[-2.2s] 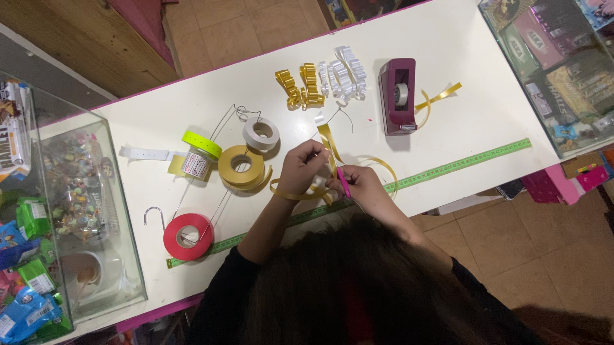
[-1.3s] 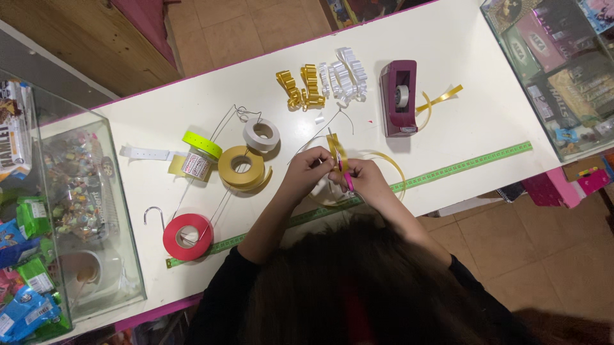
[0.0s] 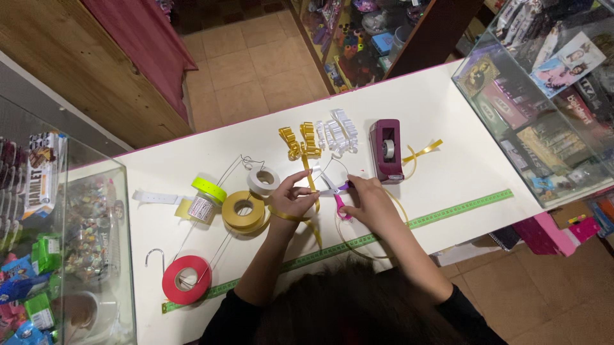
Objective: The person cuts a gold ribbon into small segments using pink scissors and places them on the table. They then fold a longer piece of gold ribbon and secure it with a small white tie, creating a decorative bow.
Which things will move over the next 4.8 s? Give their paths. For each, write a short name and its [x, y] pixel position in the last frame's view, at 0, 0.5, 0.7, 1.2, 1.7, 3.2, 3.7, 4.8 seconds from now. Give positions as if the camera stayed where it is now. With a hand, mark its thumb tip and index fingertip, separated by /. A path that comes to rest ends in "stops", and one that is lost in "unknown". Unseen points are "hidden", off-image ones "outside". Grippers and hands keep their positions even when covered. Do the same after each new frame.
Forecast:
gold ribbon strip: [313, 192] [320, 195] [324, 199] [327, 177] [309, 200] [309, 203] [313, 198] [304, 197]
left hand: [319, 195]/[307, 172] [325, 201]/[317, 175] [327, 204]/[324, 179] [318, 221]/[332, 211] [312, 174]/[310, 163] [311, 183]/[313, 178] [306, 171]/[313, 172] [306, 172]/[307, 174]
right hand: [343, 212]/[348, 178] [332, 177]/[332, 164] [324, 173]/[324, 169] [355, 128]/[354, 130] [312, 162]/[312, 162] [316, 166]/[329, 160] [312, 164]/[335, 162] [312, 177]/[309, 176]

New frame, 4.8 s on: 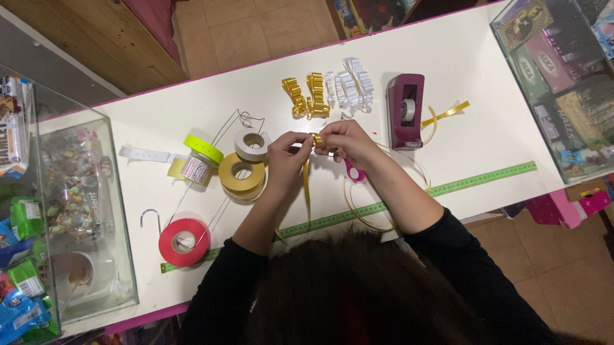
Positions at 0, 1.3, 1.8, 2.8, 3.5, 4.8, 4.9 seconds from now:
gold ribbon strip: [309, 165] [320, 165] [323, 164] [317, 165] [316, 164] [316, 145] [315, 144]
right hand: [319, 142]/[316, 140] [318, 135]/[321, 133] [315, 136]/[316, 130] [316, 137]/[313, 137] [316, 136]/[317, 138] [317, 143]/[327, 132] [318, 143]/[327, 132]

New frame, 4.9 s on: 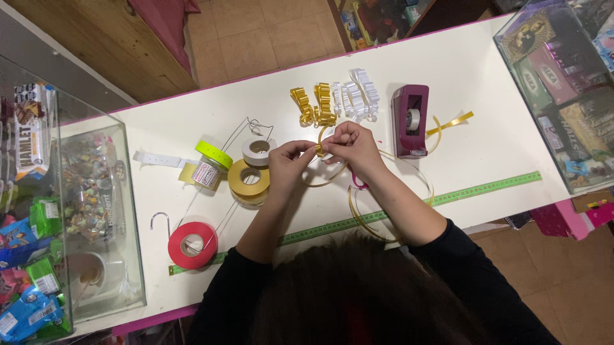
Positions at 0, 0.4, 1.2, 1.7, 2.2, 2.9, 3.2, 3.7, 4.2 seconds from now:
left hand: [318, 149]/[316, 143] [319, 148]/[317, 143] [326, 154]/[325, 149] [327, 157]/[327, 153] [321, 151]/[320, 146] [316, 148]/[314, 142] stops
right hand: [323, 149]/[332, 138] [323, 149]/[335, 140] [327, 134]/[328, 123] [334, 132]/[332, 125] [324, 146]/[321, 145] stops

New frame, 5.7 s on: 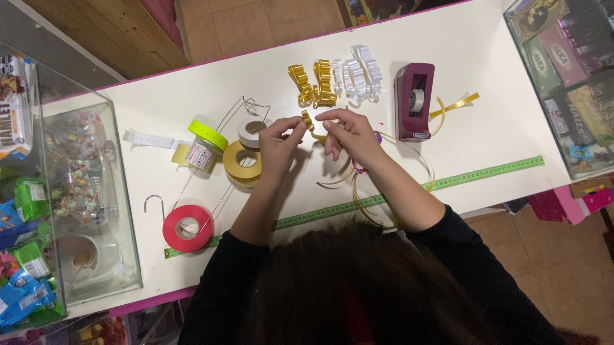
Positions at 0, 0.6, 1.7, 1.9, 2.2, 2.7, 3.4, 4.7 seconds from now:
gold ribbon strip: [310, 126] [321, 133] [322, 136] [321, 132] stops
left hand: [304, 123]/[304, 118] [324, 133]/[324, 131] [322, 136]/[322, 133] [321, 135]/[321, 131] [318, 132]/[317, 129] stops
right hand: [326, 124]/[316, 119] [323, 131]/[325, 119] [323, 142]/[322, 126] [323, 132]/[333, 120] [321, 132]/[332, 121] [322, 131]/[339, 123] [322, 135]/[334, 128] [321, 136]/[330, 122]

